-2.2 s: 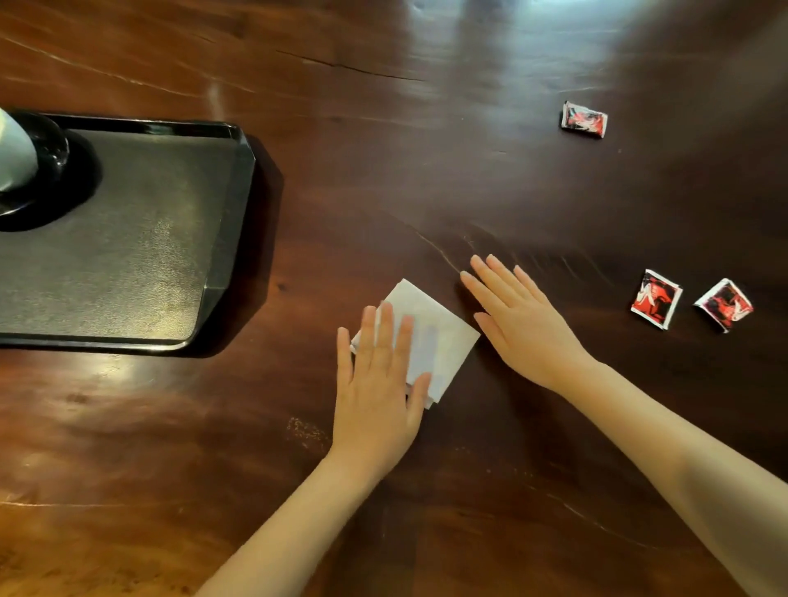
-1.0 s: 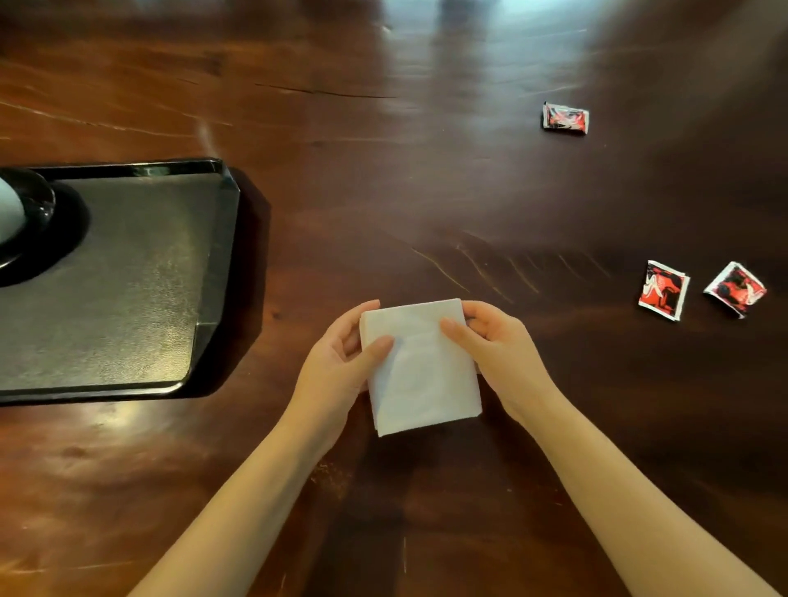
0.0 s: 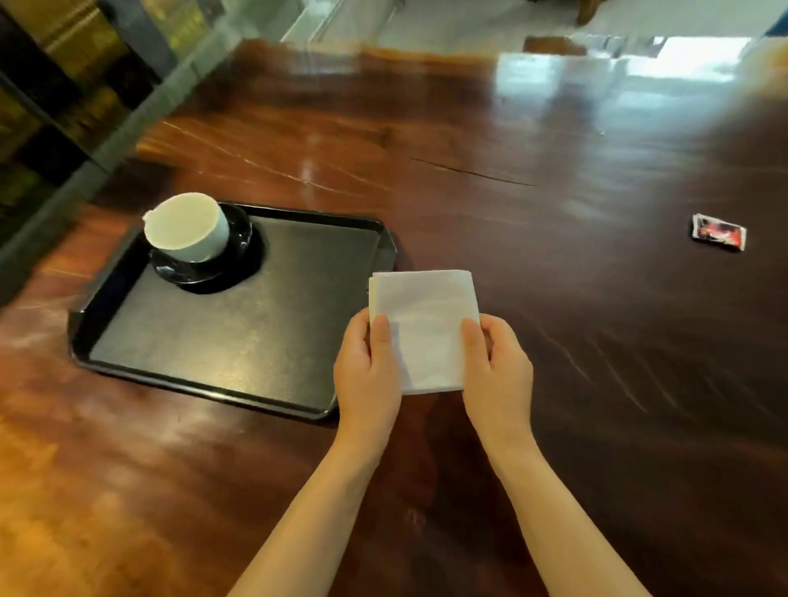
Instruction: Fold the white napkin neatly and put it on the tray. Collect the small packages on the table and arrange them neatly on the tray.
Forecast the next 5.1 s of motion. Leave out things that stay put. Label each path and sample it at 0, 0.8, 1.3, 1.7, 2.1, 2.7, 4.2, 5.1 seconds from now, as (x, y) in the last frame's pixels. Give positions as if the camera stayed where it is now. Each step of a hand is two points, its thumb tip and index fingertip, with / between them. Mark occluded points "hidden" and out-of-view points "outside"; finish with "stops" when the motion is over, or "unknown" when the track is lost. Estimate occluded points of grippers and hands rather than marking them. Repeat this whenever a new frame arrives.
white folded napkin: (425, 331) (302, 270) (317, 265) stops
red and black packet: outside outside outside outside outside outside (726, 360) (669, 339)
red and black packet: hidden hidden hidden hidden hidden outside outside (769, 319)
left hand: (382, 312)/(401, 309) (267, 280)/(256, 255) (280, 275)/(269, 246) (275, 273)/(269, 241) (390, 262)/(400, 240) outside (725, 358)/(733, 318) (678, 298)/(690, 309)
right hand: (467, 320)/(458, 318) (303, 282)/(328, 260) (306, 293)/(331, 262) (300, 294)/(325, 256) (450, 306)/(474, 262) outside outside (724, 326)/(702, 297)

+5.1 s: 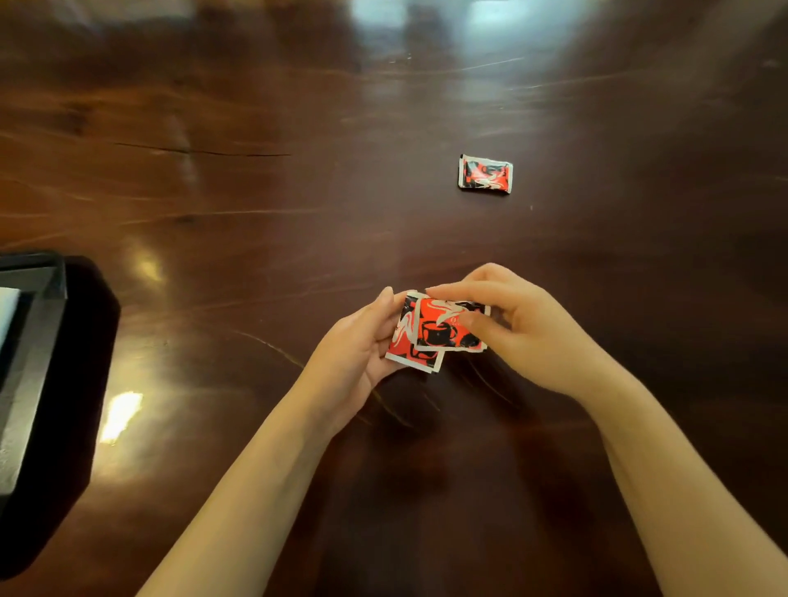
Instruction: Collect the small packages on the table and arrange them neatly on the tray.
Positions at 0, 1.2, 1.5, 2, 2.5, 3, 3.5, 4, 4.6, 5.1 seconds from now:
red and black packet: (410, 341) (392, 325) (402, 352) (394, 389) (260, 475) (49, 552) outside outside outside outside
red and black packet: (451, 325) (392, 297) (394, 331) (385, 373) (246, 455) (44, 530) outside outside outside outside
red and black packet: (485, 175) (450, 252) (422, 296) (406, 333) (270, 435) (5, 501) outside outside outside outside
left hand: (400, 293)/(430, 296) (375, 287)/(388, 276) (380, 308)/(398, 296) (377, 351)/(382, 322) (222, 408)/(261, 401) (11, 509)/(52, 474) outside outside outside outside
right hand: (458, 314)/(425, 287) (469, 256)/(466, 249) (441, 304)/(439, 288) (423, 340)/(430, 295) (260, 398)/(220, 384) outside outside outside outside outside

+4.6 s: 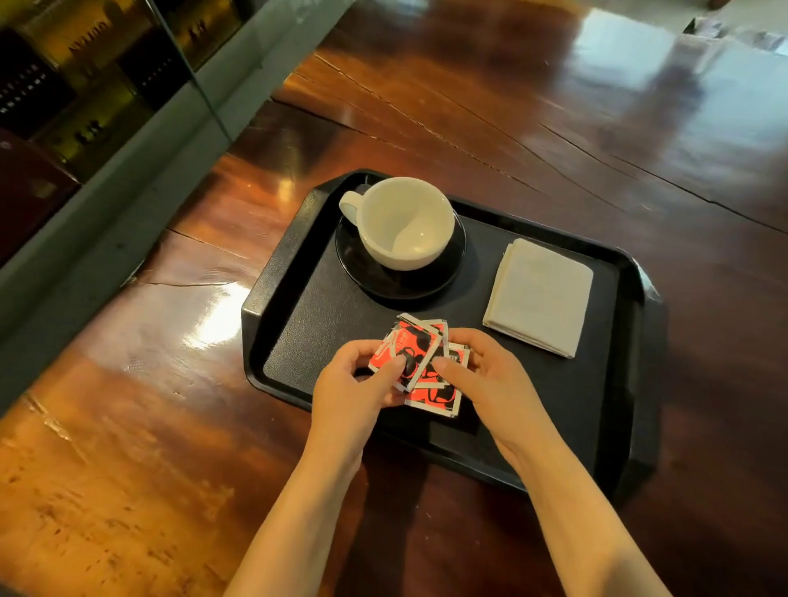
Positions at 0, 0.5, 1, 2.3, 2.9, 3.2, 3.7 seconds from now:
red and black packet: (427, 361) (427, 363) (422, 364) (411, 359) (416, 365) stops
red and black packet: (405, 351) (400, 352) (395, 348) (377, 337) (377, 345) stops
left hand: (401, 354)/(398, 346) (397, 354)/(392, 349) (387, 349)/(372, 347) (378, 350)/(364, 323) (406, 398)/(410, 366) (403, 401)/(411, 369) (387, 391)/(401, 367)
right hand: (433, 359)/(430, 337) (423, 373)/(437, 336) (408, 373)/(429, 330) (418, 398)/(440, 330) (419, 403)/(434, 345) stops

